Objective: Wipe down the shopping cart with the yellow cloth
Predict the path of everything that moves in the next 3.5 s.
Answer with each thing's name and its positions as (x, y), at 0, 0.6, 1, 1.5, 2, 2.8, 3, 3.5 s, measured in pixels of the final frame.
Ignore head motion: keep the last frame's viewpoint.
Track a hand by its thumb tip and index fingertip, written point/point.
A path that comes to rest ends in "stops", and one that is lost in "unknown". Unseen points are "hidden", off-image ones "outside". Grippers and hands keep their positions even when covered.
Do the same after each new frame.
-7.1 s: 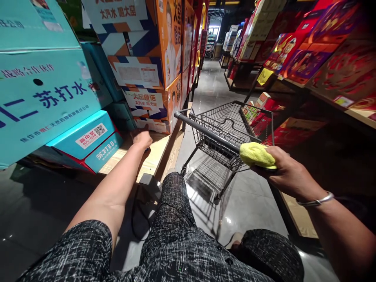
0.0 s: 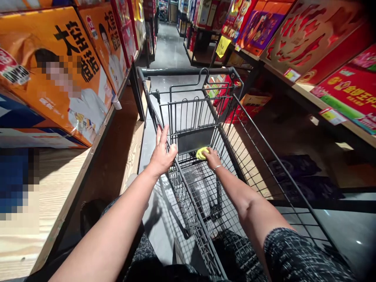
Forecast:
black wire shopping cart: (211, 172) (212, 167) (212, 173) (217, 174) (220, 168) (224, 173) stops
yellow cloth: (202, 154) (216, 136) (231, 123) (218, 166) (199, 163) (188, 181) (193, 183) (195, 189)
right hand: (205, 156)/(200, 152) (217, 143)/(217, 135) (229, 128)/(226, 123) (218, 169)/(215, 168) (196, 170)/(193, 165) (191, 190)/(186, 186) (194, 195)/(194, 190) (196, 201)/(193, 195)

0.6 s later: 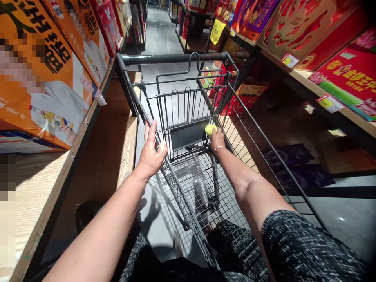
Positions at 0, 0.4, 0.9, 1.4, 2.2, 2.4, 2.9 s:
black wire shopping cart: (206, 164) (206, 170) (211, 171) (214, 165) (218, 170) stops
yellow cloth: (210, 130) (225, 115) (213, 161) (194, 159) (184, 177) (189, 179) (191, 185)
right hand: (212, 137)/(212, 129) (224, 120)/(221, 116) (213, 163)/(210, 163) (191, 166)/(188, 161) (187, 186)/(182, 183) (191, 191)/(190, 186) (192, 197)/(189, 191)

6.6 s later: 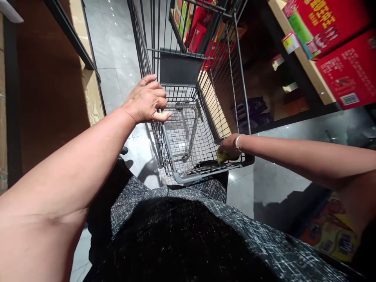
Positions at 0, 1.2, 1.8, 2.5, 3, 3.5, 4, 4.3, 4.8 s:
black wire shopping cart: (194, 110) (170, 79) (167, 69) (174, 76) (169, 75) (163, 71) (161, 69) (165, 66) (167, 66)
yellow cloth: (223, 155) hidden (187, 124) (138, 115) (120, 106) (123, 87) (126, 73) (131, 101) (122, 43)
left hand: (172, 114)/(162, 114) (144, 78)/(136, 81) (142, 76)/(140, 56) (138, 125)/(123, 102) (120, 132)/(101, 102) (117, 137)/(104, 102) (117, 138)/(105, 104) (114, 135)/(102, 101) (116, 137)/(102, 102)

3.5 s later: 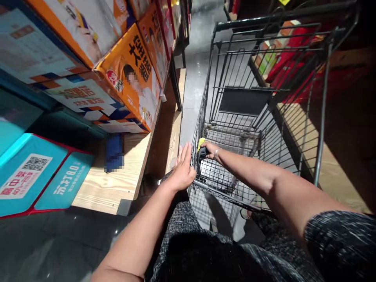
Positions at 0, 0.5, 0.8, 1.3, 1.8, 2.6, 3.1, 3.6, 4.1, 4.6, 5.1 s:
black wire shopping cart: (247, 125) (245, 124) (250, 121) (251, 119) (249, 116) (272, 123) (313, 140) (343, 172) (358, 158) (357, 183) (300, 158)
yellow cloth: (204, 130) (207, 118) (204, 136) (209, 99) (211, 104) (221, 126) (278, 139) outside outside (373, 173) (248, 208)
left hand: (194, 170)/(191, 143) (193, 171)/(192, 144) (192, 169)/(191, 144) (192, 170)/(192, 145) (197, 169)/(197, 145) (233, 173)/(214, 151) (253, 171)/(239, 140) (276, 130)/(265, 115) (313, 205)/(312, 166) (275, 222)/(274, 206) (237, 210)/(220, 188)

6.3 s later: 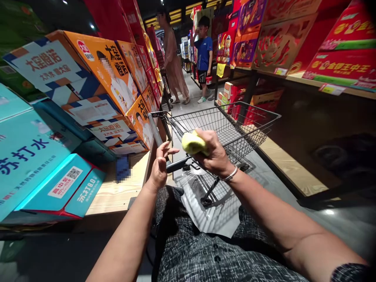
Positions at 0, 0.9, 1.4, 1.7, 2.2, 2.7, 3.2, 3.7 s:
black wire shopping cart: (214, 137) (212, 138) (214, 137) (216, 136) (215, 137) (216, 136) (211, 134) (208, 131)
yellow cloth: (193, 143) (189, 167) (199, 171) (205, 148) (232, 132) (197, 144) (191, 142) (214, 166)
left hand: (161, 160)/(170, 144) (166, 161)/(176, 143) (192, 162)/(181, 144) (191, 165)/(189, 151) (195, 156)/(186, 156) (186, 149)/(176, 151) (177, 142)/(171, 145) (175, 140)/(168, 144)
right hand: (189, 155)/(191, 133) (192, 171)/(185, 165) (204, 170)/(199, 171) (205, 158)/(199, 147) (235, 137)/(231, 132) (201, 151)/(193, 144) (194, 148)/(188, 141) (213, 168)/(212, 170)

